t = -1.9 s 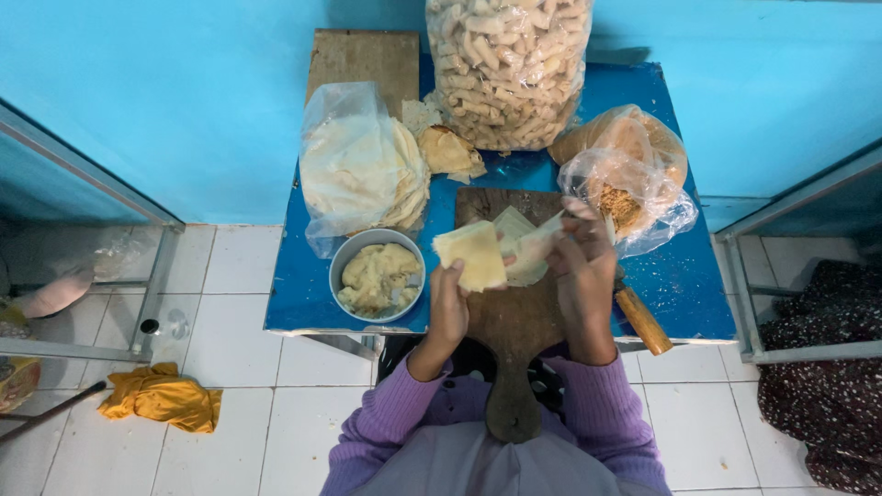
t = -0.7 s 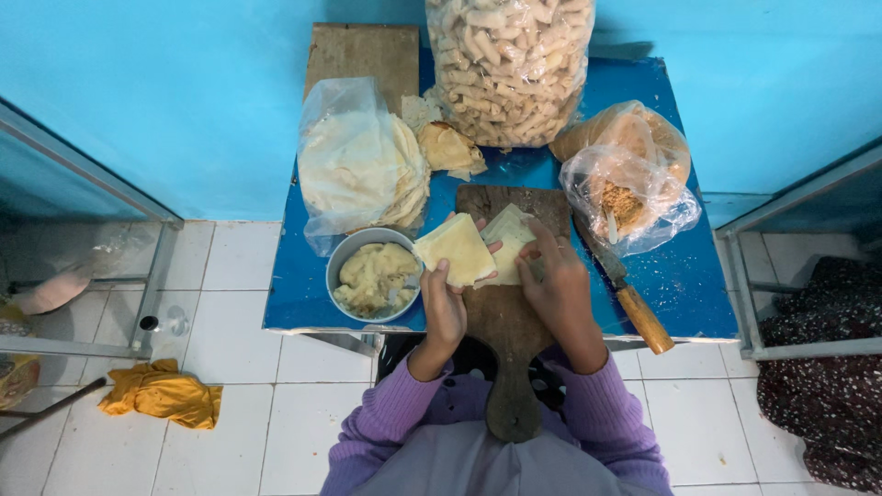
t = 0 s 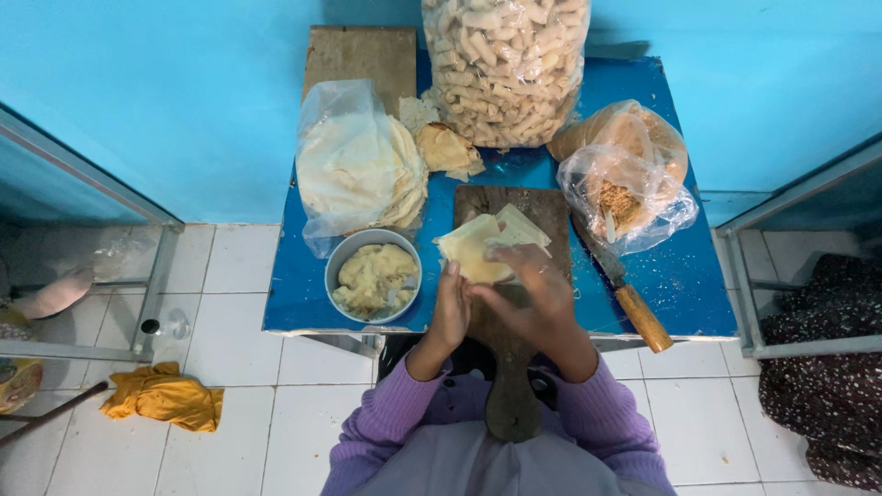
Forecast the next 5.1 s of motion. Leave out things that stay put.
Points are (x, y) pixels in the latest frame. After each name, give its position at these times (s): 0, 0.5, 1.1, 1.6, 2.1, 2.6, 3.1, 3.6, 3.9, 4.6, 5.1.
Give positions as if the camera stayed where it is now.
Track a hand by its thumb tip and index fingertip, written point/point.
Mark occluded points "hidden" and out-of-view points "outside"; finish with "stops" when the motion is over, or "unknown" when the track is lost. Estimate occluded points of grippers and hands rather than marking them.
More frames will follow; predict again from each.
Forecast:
stack of square pastry wrappers: (473, 248) (477, 245) (454, 250) (453, 251) (476, 251) (483, 252) (475, 258) (453, 254) (453, 253) (486, 250) (463, 254)
thin square pastry wrapper: hidden (482, 243) (546, 219) (515, 263) (522, 277) hidden hidden hidden hidden hidden hidden
thin square pastry wrapper: hidden hidden hidden hidden hidden (488, 250) (553, 231) (509, 277) (508, 283) stops
thin square pastry wrapper: hidden hidden hidden hidden hidden hidden hidden hidden hidden (491, 247) (575, 228)
left hand: (453, 257)/(472, 222) (479, 263)/(481, 226) (440, 255)/(454, 217) (439, 258)/(451, 218) (450, 260)/(477, 221) (460, 265)/(485, 228) (466, 261)/(480, 223) (444, 260)/(452, 219) (445, 259)/(452, 218) (474, 271)/(490, 228) (452, 262)/(466, 221)
right hand: (481, 288)/(499, 253) (496, 270)/(510, 241) (558, 237)/(572, 212) (519, 295)/(528, 269) (497, 296)/(519, 263) (491, 277)/(512, 236) (582, 229)/(597, 203) (515, 307)/(529, 286) (511, 317)/(523, 293) (500, 281)/(518, 259) (585, 239)/(608, 222)

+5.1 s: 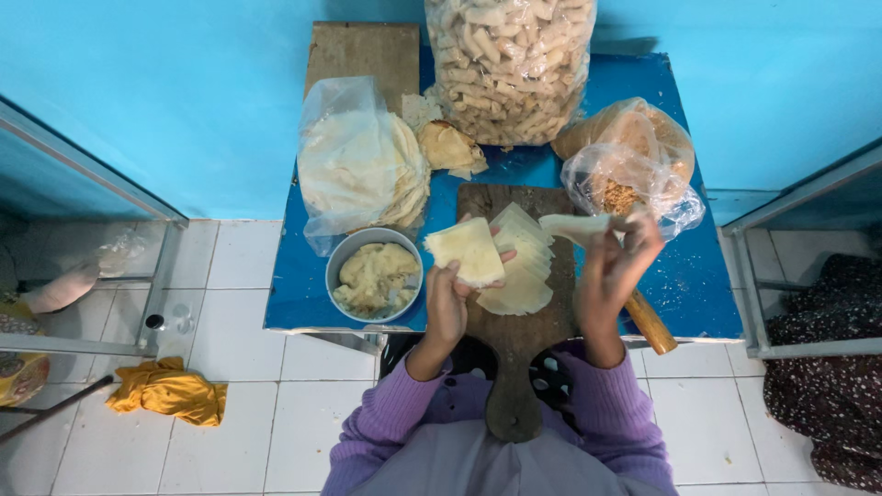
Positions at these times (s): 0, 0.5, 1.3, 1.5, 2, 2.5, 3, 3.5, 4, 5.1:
stack of square pastry wrappers: (466, 252) (455, 251) (485, 250) (484, 252) (477, 263) (457, 259) (456, 258) (461, 257) (506, 258) (486, 195)
bowl of pale paste: (375, 274) (375, 274) (375, 274) (375, 274) (375, 274) (375, 274) (375, 274) (375, 274) (375, 274) (408, 277)
thin square pastry wrapper: (579, 227) (510, 290) (509, 300) (509, 300) (509, 300) hidden hidden hidden hidden hidden
thin square pastry wrapper: hidden hidden (496, 249) (497, 252) (540, 240) (513, 293) (517, 299) (526, 307) stops
left hand: (454, 261)/(469, 219) (443, 260)/(453, 216) (471, 264)/(488, 224) (497, 273)/(500, 229) (462, 255)/(488, 234) (433, 257)/(461, 223) (433, 257)/(459, 222) (449, 259)/(469, 223) (460, 298)/(441, 247) (434, 303)/(391, 289)
right hand: (589, 238)/(613, 221) (523, 324)/(525, 315) (500, 279)/(517, 256) (508, 270)/(528, 239) (560, 235)/(572, 203) (531, 314)/(526, 301) (539, 334)/(522, 322) (539, 327)/(540, 306) (523, 250)/(543, 195) (457, 304)/(423, 281)

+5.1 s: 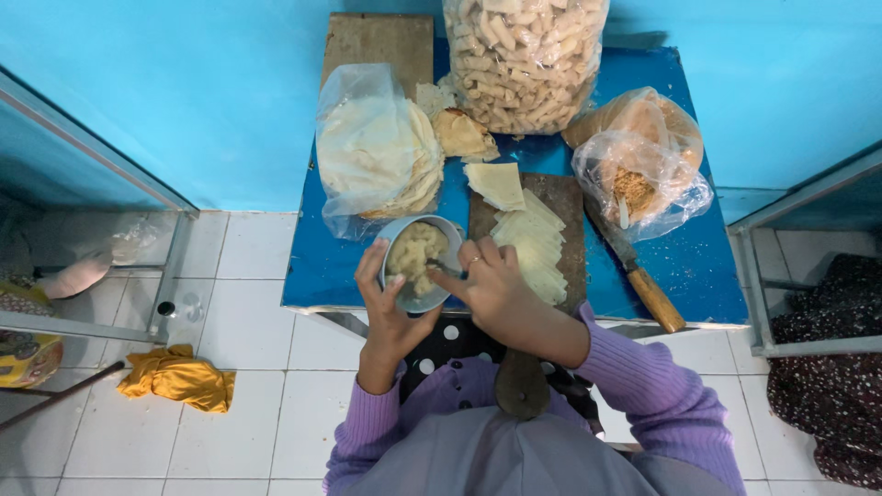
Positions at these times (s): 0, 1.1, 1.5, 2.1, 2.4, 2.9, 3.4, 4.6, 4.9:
small metal spoon: (431, 265) (441, 275) (436, 281) (441, 287) (437, 273) (433, 274) (434, 262) (440, 291) (423, 269)
left hand: (442, 291)/(403, 273) (445, 301)/(420, 284) (445, 301)/(418, 284) (444, 298)/(418, 283) (444, 299)/(420, 283) (445, 298)/(421, 284) (444, 297)/(419, 281) (449, 299)/(420, 283) (438, 291)/(370, 246)
right hand: (466, 291)/(432, 268) (458, 302)/(440, 286) (464, 303)/(434, 293) (478, 301)/(449, 290) (472, 300)/(446, 280) (466, 297)/(438, 283) (478, 304)/(441, 280) (475, 308)/(447, 292) (525, 297)/(490, 284)

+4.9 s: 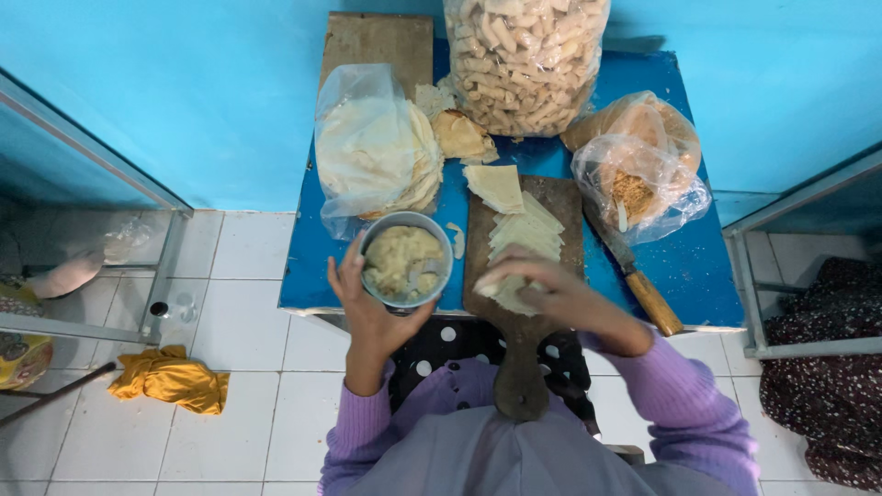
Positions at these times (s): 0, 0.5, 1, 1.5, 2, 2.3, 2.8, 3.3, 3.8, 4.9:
left hand: (436, 292)/(368, 247) (499, 339)/(494, 297) (514, 328)/(514, 290) (515, 329)/(516, 288) (515, 329)/(515, 293) (514, 328)/(514, 296) (507, 320)/(514, 297) (506, 321)/(514, 296) (493, 319)/(503, 293) (430, 290)/(375, 274)
right hand: (523, 299)/(488, 286) (560, 292)/(521, 267) (560, 270)/(538, 232) (532, 220)/(499, 168) (567, 295)/(517, 276) (558, 291)/(517, 268) (561, 257)/(518, 242) (554, 225)/(518, 206) (568, 224)/(532, 184) (589, 243)/(584, 213)

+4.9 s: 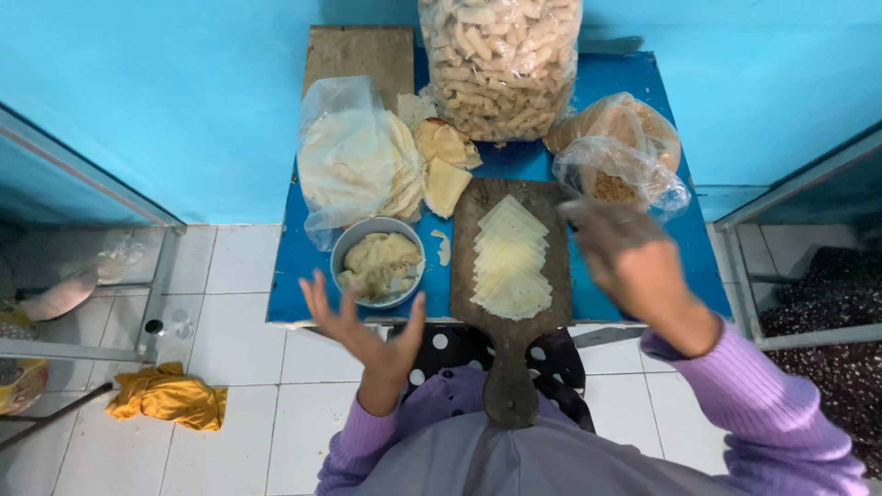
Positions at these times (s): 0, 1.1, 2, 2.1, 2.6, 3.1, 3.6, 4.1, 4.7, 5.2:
white plastic spoon: hidden (611, 200) (631, 202) (633, 203) (539, 293) (522, 304) (627, 211) (629, 227) stops
left hand: (421, 297)/(364, 284) (494, 310)/(487, 298) (490, 311)/(481, 288) (488, 310)/(479, 288) (481, 311)/(474, 290) (485, 308)/(476, 289) (493, 313)/(485, 305) (496, 322)/(500, 310) (498, 323)/(505, 304) (499, 334)/(504, 313)
right hand: (576, 244)/(570, 215) (617, 207)/(617, 182) (662, 200)/(674, 183) (668, 204)/(682, 186) (585, 286)/(594, 266) (562, 323)/(566, 320) (630, 244)/(662, 204) (527, 317)/(544, 276) (516, 325)/(527, 296) (521, 332)/(518, 302)

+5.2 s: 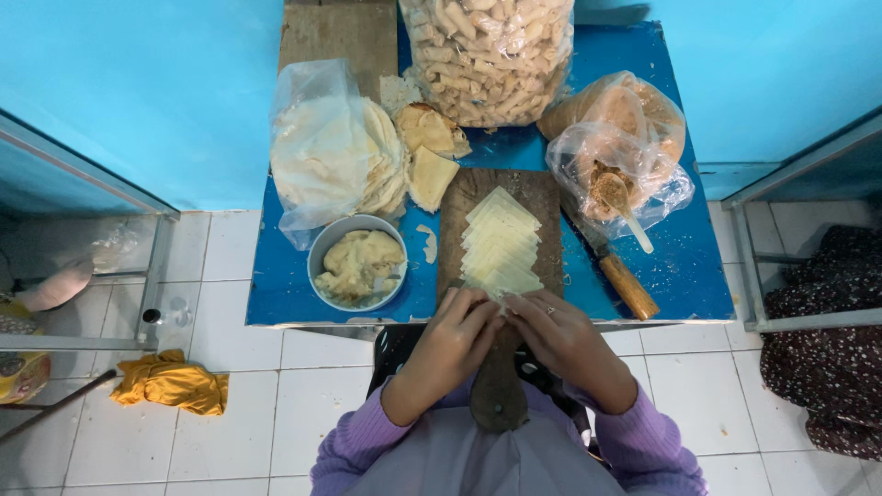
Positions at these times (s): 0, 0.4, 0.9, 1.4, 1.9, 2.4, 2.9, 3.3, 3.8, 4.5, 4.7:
white plastic spoon: (627, 215) (627, 215) (627, 215) (627, 215) (627, 215) (627, 215) (627, 215) (627, 215) (627, 215) (633, 206) (631, 194)
thin square pastry wrapper: (503, 293) (498, 294) (495, 293) (493, 291) (490, 282) (488, 267) (500, 282) (562, 192) hidden hidden hidden
left hand: (492, 327)/(496, 306) (488, 318)/(495, 303) (485, 313)/(489, 298) (483, 303)/(488, 295) (485, 297)/(485, 290) (476, 272)/(476, 247) (501, 296)/(483, 246) (485, 291)/(467, 248) (486, 291)/(471, 270) (486, 304)/(470, 283) (486, 305)/(469, 290)
right hand: (515, 323)/(511, 294) (513, 316)/(512, 283) (509, 308)/(501, 278) (506, 300)/(499, 271) (503, 298)/(499, 271) (505, 281)/(501, 255) (517, 293)/(516, 239) (581, 189)/(551, 150) (621, 133)/(632, 106) (636, 215)/(650, 193) (642, 211)/(648, 192)

